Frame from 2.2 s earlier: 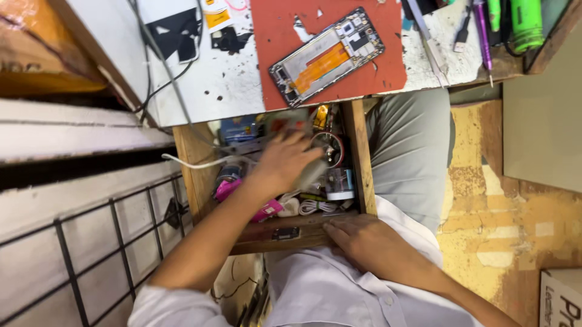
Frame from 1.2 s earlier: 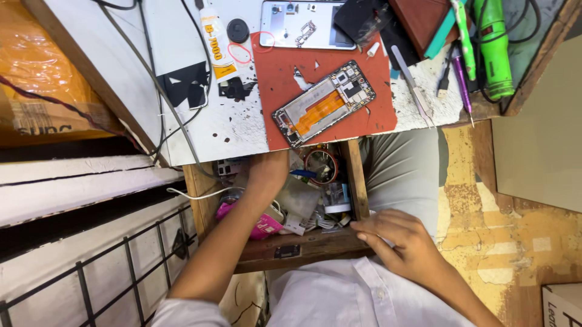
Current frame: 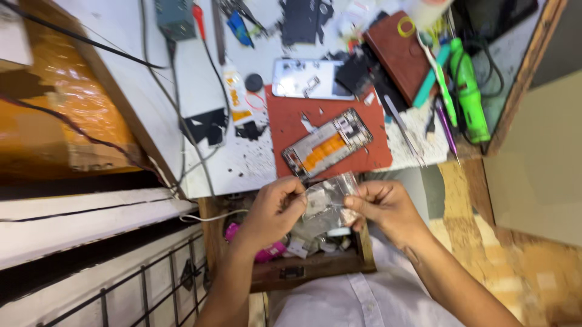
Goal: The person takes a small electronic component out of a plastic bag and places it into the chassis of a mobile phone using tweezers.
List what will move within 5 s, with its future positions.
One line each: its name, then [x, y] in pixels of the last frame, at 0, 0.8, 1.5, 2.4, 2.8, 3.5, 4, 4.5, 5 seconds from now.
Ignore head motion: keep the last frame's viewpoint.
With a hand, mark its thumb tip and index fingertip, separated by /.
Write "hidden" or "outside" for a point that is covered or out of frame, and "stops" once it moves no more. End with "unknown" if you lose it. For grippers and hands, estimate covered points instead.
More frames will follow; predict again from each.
clear plastic zip bag: [329, 202] [310, 180] [327, 183] [326, 183] [328, 176] [338, 160] [357, 164] [356, 165] [344, 176]
left hand: [309, 199]/[304, 202] [303, 188]/[305, 184] [303, 181]/[307, 177] [324, 192]/[323, 178] [314, 178]/[316, 167] [303, 142]/[307, 143] [286, 90]/[286, 88] [291, 138]/[286, 133] [322, 178]/[327, 166]
right hand: [348, 201]/[348, 206] [311, 205]/[311, 198] [347, 181]/[341, 176] [339, 182]/[336, 176] [344, 178]/[336, 172] [361, 166]/[353, 163] [375, 169]/[366, 160] [374, 169]/[364, 161] [358, 177]/[351, 173]

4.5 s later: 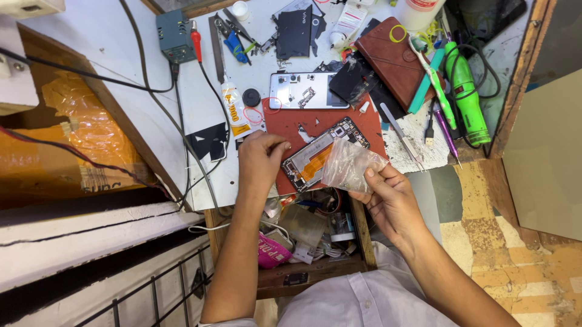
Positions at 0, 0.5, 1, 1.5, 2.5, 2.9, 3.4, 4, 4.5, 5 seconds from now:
clear plastic zip bag: [352, 166] [338, 179] [336, 192] [337, 179] [348, 172] [347, 172] [340, 181] [348, 199] [366, 194] [366, 185]
left hand: [288, 144]/[283, 140] [315, 183]/[318, 171] [330, 195]/[331, 181] [325, 186]/[328, 176] [278, 108]/[280, 103] [298, 156]/[302, 146] [313, 187]/[320, 178] [349, 208]/[348, 206] [283, 119]/[283, 106] [290, 124]/[283, 113]
right hand: [370, 170]/[360, 162] [355, 179]/[348, 174] [345, 191]/[344, 187] [349, 176]/[339, 171] [365, 172]/[354, 164] [364, 171]/[354, 166] [354, 179]/[345, 174] [334, 218]/[345, 170] [340, 200]/[354, 175] [341, 190]/[354, 166]

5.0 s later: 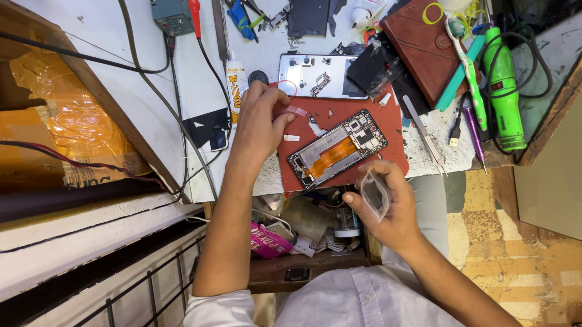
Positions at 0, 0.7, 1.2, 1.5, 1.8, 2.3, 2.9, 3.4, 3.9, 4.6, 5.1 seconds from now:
clear plastic zip bag: [375, 195] [379, 193] [385, 192] [362, 197] [361, 194] [365, 201] [368, 201] [368, 198] [369, 199] [375, 203] [372, 207]
small white component strip: [292, 138] [292, 138] [292, 138] [292, 138] [292, 138] [292, 138] [290, 142] [321, 166] hidden hidden hidden
small translucent component strip: [296, 111] [299, 122] [299, 122] [299, 122] [299, 122] [299, 122] [299, 122] [299, 122] [299, 122] [286, 124] hidden
left hand: [293, 118]/[286, 105] [286, 110]/[280, 106] [268, 111]/[265, 97] [346, 200]/[345, 188] [363, 219]/[360, 208] [354, 211]/[350, 193] [290, 141]/[287, 127] [316, 172]/[313, 168] [295, 135]/[291, 119] [285, 117]/[282, 118] [289, 136]/[285, 134]
right hand: [346, 198]/[362, 173] [352, 194]/[367, 173] [356, 192]/[371, 171] [337, 203]/[351, 166] [346, 203]/[355, 174] [340, 204]/[358, 183] [332, 219]/[363, 181] [335, 212]/[369, 178] [329, 212]/[370, 177] [335, 216]/[373, 183] [333, 218]/[368, 186]

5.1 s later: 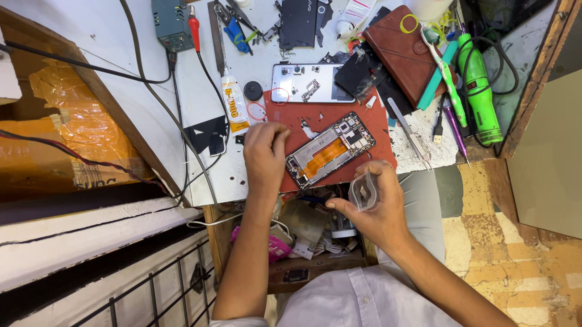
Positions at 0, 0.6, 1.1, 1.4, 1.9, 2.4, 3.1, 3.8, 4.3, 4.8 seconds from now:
clear plastic zip bag: [364, 192] [363, 189] [351, 185] [349, 184] [344, 200] [338, 219] [322, 223] [306, 226] stops
metal tweezers: [409, 133] [409, 133] [409, 133] [409, 133] [409, 133] [409, 133] [410, 130] [485, 162] [346, 149] [350, 147]
small square camera module: [298, 71] [298, 71] [298, 71] [298, 71] [298, 71] [298, 71] [298, 71] [305, 68] [299, 74] [315, 117]
left hand: [286, 130]/[282, 129] [271, 125]/[269, 122] [340, 189]/[341, 179] [333, 192]/[336, 182] [332, 210]/[327, 197] [336, 213]/[331, 213] [304, 224]/[293, 217] [304, 76]/[302, 63] [300, 82]/[296, 71] [318, 125]/[312, 114]
right hand: [328, 204]/[360, 173] [328, 203]/[360, 170] [328, 193]/[348, 163] [324, 195]/[347, 162] [357, 199]/[350, 194] [343, 213]/[341, 214] [411, 151]/[427, 146] [513, 152]/[495, 156] [347, 175]/[337, 122] [348, 169]/[338, 128]

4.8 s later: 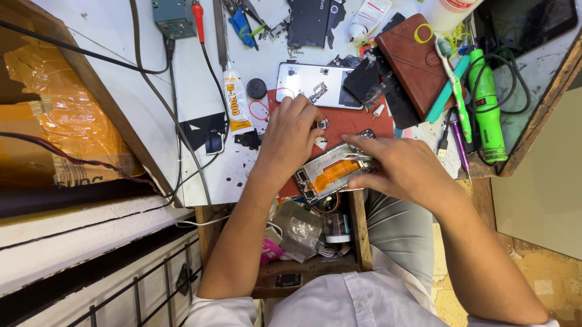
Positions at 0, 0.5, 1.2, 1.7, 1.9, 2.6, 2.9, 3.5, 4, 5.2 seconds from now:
metal tweezers: [356, 157] [361, 193] [402, 208] hidden hidden hidden hidden [408, 225] [407, 223] [399, 225]
tiny electronic component: hidden hidden [299, 157] [363, 207] [359, 209] [366, 213] [366, 215] [364, 219] [364, 217] [358, 213]
left hand: [323, 132]/[318, 120] [344, 185]/[347, 183] [297, 156]/[297, 156] [359, 214]/[363, 207] [356, 212]/[355, 203] [361, 218]/[361, 213] [359, 221]/[363, 216] [355, 221]/[361, 219] [358, 218]/[360, 217] [354, 217]/[352, 209]
right hand: [354, 182]/[346, 138] [361, 196]/[357, 178] [375, 207]/[379, 184] [368, 207]/[367, 200] [366, 214]/[365, 208] [370, 215]/[371, 209] [371, 216]/[370, 210] [369, 219]/[369, 213] [369, 218]/[368, 213] [365, 220]/[365, 210]

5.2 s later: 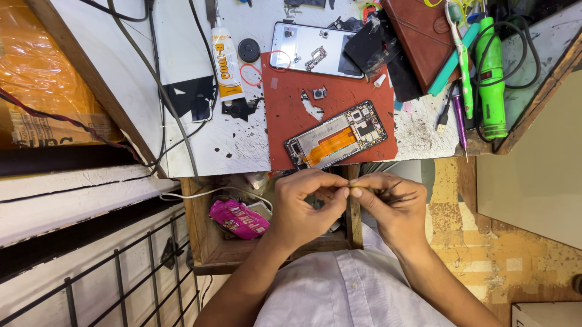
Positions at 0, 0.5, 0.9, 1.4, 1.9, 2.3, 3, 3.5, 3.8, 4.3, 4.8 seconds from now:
metal tweezers: [393, 198] [398, 195] [395, 205] [398, 204] [386, 214] [398, 197] [383, 181] [391, 179] [388, 177] [374, 197] [356, 190]
tiny electronic component: [349, 186] [352, 187] [349, 189] [350, 193] [343, 198] [349, 196] [353, 198] [357, 195] [353, 191] [343, 181] [340, 183]
left hand: [345, 189]/[343, 181] [345, 193]/[347, 183] [344, 192]/[342, 188] [345, 198]/[343, 191] [344, 201]/[337, 198] [344, 205]/[342, 198] [345, 198]/[349, 198] [353, 200]/[354, 193] [347, 195]/[346, 192] [332, 183]/[331, 181] [335, 189]/[335, 181]
right hand: [355, 193]/[356, 184] [356, 195]/[358, 185] [355, 195]/[358, 187] [360, 200]/[359, 190] [353, 206]/[351, 194] [356, 203]/[357, 193] [362, 197]/[362, 190] [367, 192]/[367, 185] [361, 193]/[358, 186] [376, 186]/[360, 169] [357, 199]/[360, 178]

